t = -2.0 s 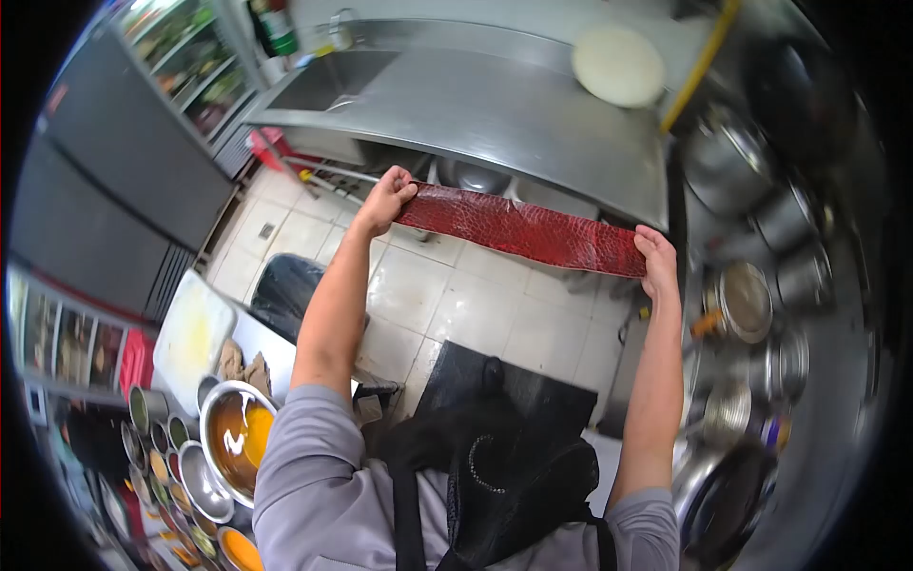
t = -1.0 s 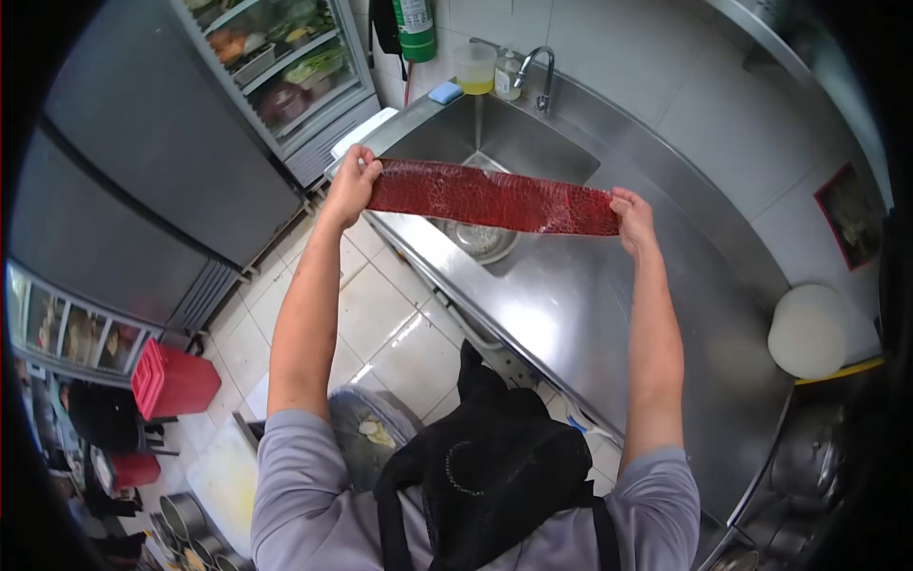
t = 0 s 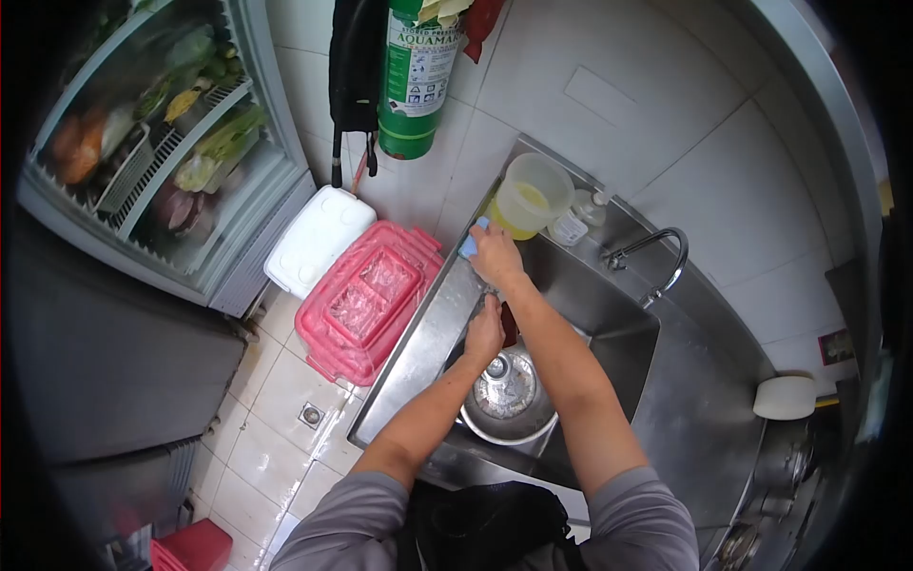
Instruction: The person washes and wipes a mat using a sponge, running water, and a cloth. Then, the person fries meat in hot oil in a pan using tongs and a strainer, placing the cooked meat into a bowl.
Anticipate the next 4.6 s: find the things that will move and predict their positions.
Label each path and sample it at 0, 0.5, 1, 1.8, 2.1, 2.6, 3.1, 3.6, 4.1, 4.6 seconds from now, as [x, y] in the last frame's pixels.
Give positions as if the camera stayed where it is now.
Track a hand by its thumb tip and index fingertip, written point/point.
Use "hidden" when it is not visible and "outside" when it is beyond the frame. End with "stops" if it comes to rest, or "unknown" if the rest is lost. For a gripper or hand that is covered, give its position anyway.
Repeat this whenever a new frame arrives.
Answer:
long dark red mat with tan back: [508, 325] [521, 319] [516, 319] [518, 342] [526, 331] [526, 343] [522, 334] [494, 343] [506, 340] [523, 320]
blue sponge: [474, 238] [549, 192] [565, 237] [583, 299] [552, 371] [554, 359] [571, 369] [588, 388] [580, 385] [555, 345]
left hand: [497, 308]/[494, 301] [491, 322]/[500, 309] [488, 334]/[487, 309] [489, 356]/[490, 336] [479, 329]/[481, 311] [484, 350]/[482, 345] [470, 330]/[476, 317] [476, 331]/[479, 316] [486, 332]/[489, 316] [480, 320]/[476, 306]
right hand: [475, 252]/[474, 229] [561, 194]/[560, 175] [520, 210]/[524, 200] [606, 282]/[586, 275] [557, 360]/[555, 355] [559, 348]/[561, 345] [581, 360]/[574, 359] [601, 384]/[590, 377] [588, 380]/[583, 379] [559, 338]/[564, 341]

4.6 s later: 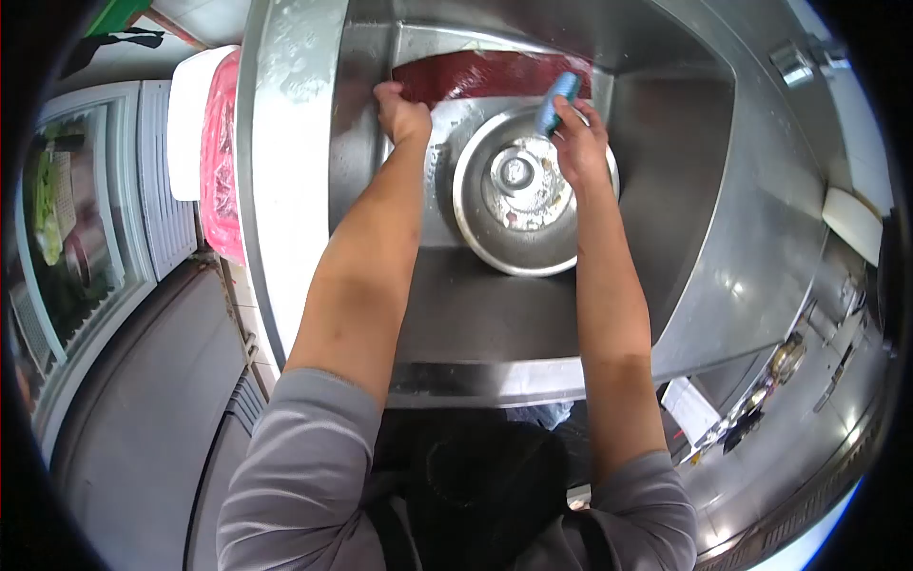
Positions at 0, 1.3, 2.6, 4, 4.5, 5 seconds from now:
long dark red mat with tan back: [489, 74] [502, 92] [501, 92] [512, 92] [518, 90] [498, 97]
blue sponge: [558, 104] [592, 101] [589, 97] [423, 103] [480, 86] [587, 106]
left hand: [417, 98]/[401, 81] [414, 101]/[405, 107] stops
right hand: [560, 98]/[571, 96] [594, 88]/[601, 88] [585, 95]/[596, 84] [434, 108]/[429, 94] [484, 84]/[483, 80] [586, 102]/[593, 98]

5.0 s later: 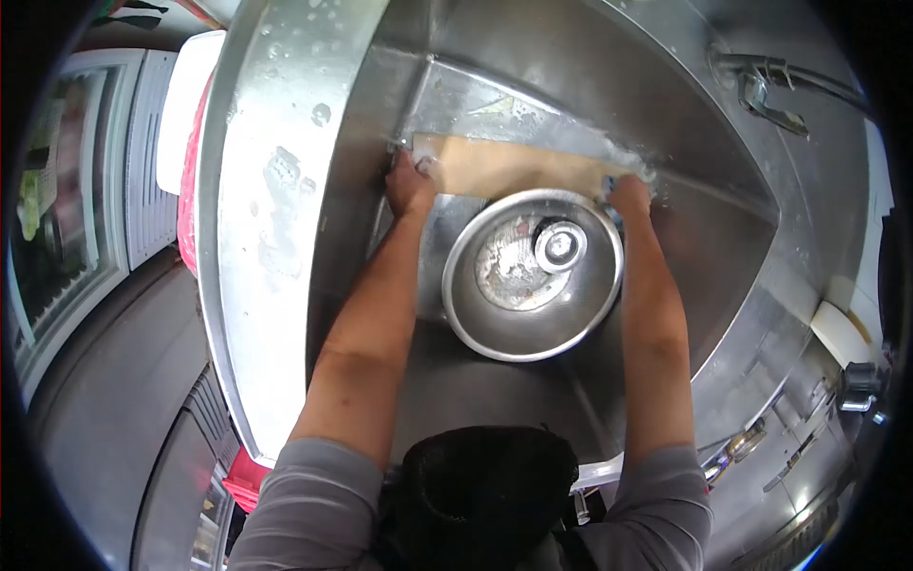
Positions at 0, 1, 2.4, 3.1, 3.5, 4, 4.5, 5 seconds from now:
long dark red mat with tan back: [521, 168] [525, 165] [519, 172] [535, 162] [698, 343] [597, 433] [498, 362] [724, 339]
blue sponge: [609, 190] [423, 171] [547, 167] [594, 149] [791, 180] [818, 115] hidden hidden
chrome faucet handle: [767, 107] [767, 107] [767, 107] [767, 107] [767, 107] [767, 107] [769, 105] [835, 234]
left hand: [425, 158]/[411, 152] [422, 168]/[412, 171] [421, 169]/[412, 170] [519, 145]/[510, 132] [667, 292]/[699, 243] [615, 437]/[619, 386] [560, 303]/[519, 244] [787, 417]/[795, 301]
right hand: [609, 186]/[617, 182] [445, 172]/[443, 155] [559, 159]/[562, 156] [605, 155]/[612, 114] [845, 325]/[881, 255] unknown

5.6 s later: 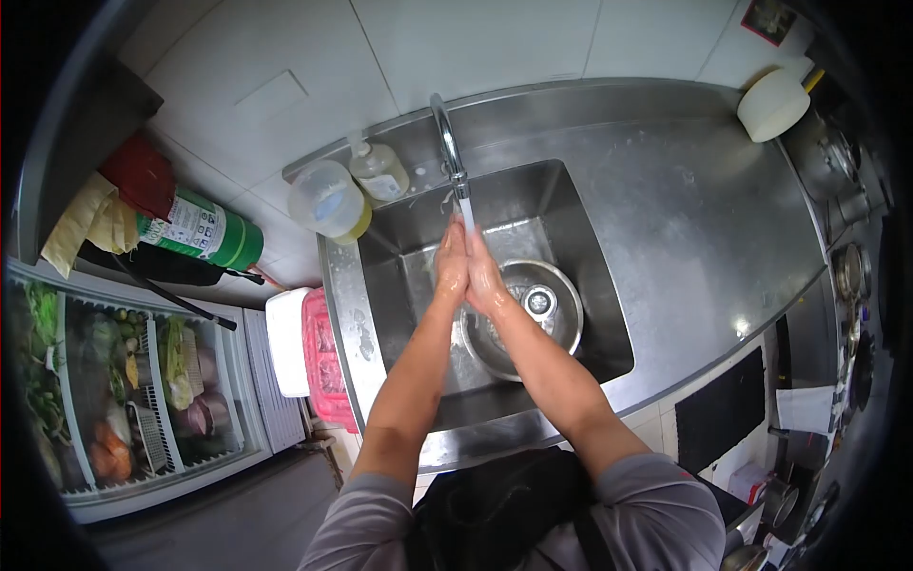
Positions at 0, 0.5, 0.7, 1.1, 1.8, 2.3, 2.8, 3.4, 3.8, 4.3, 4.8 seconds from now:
long dark red mat with tan back: [466, 260] [466, 258] [505, 263] [485, 257] [449, 247] [439, 255] [445, 249] [453, 241] [459, 235] [455, 237] [445, 244]
left hand: [462, 220]/[462, 212] [450, 223]/[444, 218] [458, 211]/[424, 202] [474, 212]/[477, 204] [421, 204]/[432, 197] [351, 213]/[353, 203] [477, 234]/[490, 232] [473, 254]/[477, 247] [454, 221]/[418, 189] [458, 224]/[481, 215] [380, 198]/[398, 192]
right hand: [482, 216]/[456, 215] [474, 222]/[480, 232] [465, 235]/[449, 235] [478, 212]/[474, 192] [454, 225]/[469, 225] [519, 276]/[518, 278] [483, 223]/[476, 227] [475, 234]/[473, 222] [482, 250]/[479, 237] [465, 223]/[480, 194] [485, 266]/[490, 260]

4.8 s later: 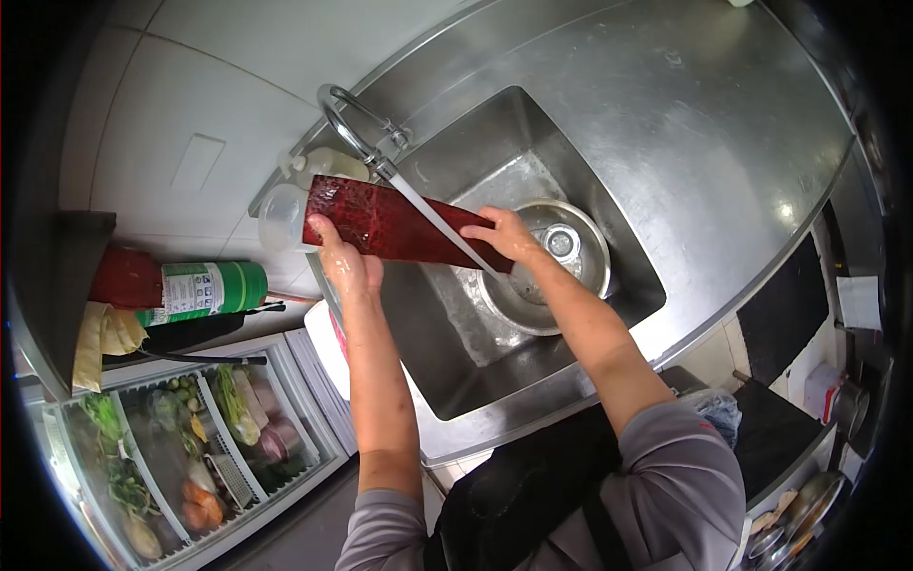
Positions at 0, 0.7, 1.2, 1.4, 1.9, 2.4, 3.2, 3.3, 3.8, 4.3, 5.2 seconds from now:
long dark red mat with tan back: [407, 226] [441, 199] [416, 232] [439, 250] [464, 238] [433, 249] [861, 322] [865, 321] hidden hidden hidden
chrome faucet handle: [398, 140] [398, 140] [398, 140] [398, 140] [402, 146] [363, 164] hidden hidden hidden hidden hidden
left hand: [312, 212]/[335, 194] [439, 209]/[450, 194] [365, 205]/[370, 194] [394, 221]/[389, 213] [435, 220]/[430, 220] [404, 246]/[402, 239] unknown
right hand: [464, 230]/[471, 220] [437, 180]/[446, 169] [470, 243]/[475, 242] [500, 235]/[503, 236] [390, 172]/[389, 166] [438, 255]/[429, 223] [837, 370]/[840, 361] [845, 378]/[848, 372] unknown

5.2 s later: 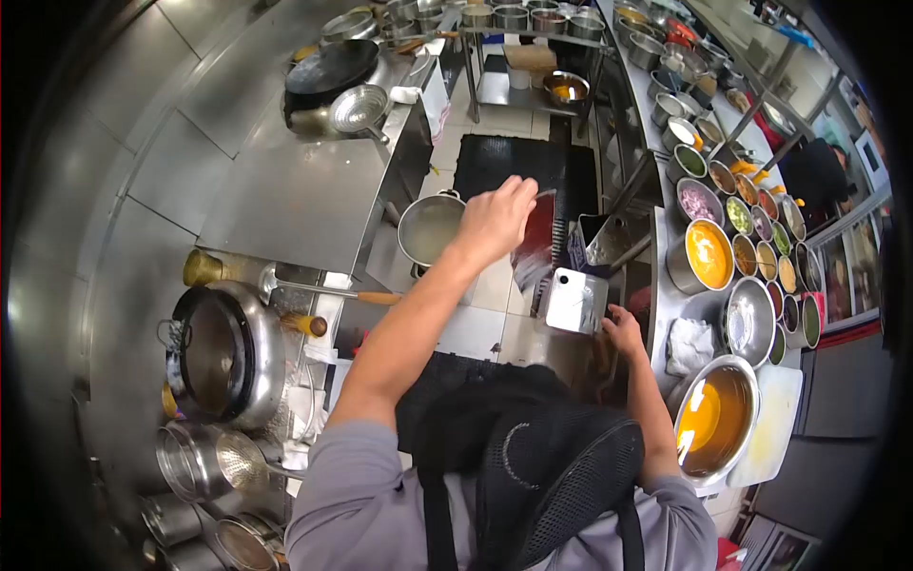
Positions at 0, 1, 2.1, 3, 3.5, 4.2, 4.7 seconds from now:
long dark red mat with tan back: [535, 240] [572, 73] [568, 36] [557, 55] [566, 60] [557, 35] [561, 48]
white cloth: hidden hidden hidden [628, 108] [599, 105] [601, 25] [591, 33]
left hand: [531, 204]/[524, 198] [569, 59]/[564, 57] [564, 21]/[563, 20] [548, 53]/[547, 50] [557, 55]/[556, 53] [558, 33]/[557, 33] [568, 38]/[568, 38]
right hand: [603, 318]/[612, 303] [604, 143]/[606, 147] [563, 49]/[562, 50] [621, 105]/[632, 112] [612, 109]/[610, 110] [626, 14]/[640, 25] [591, 29]/[593, 33]

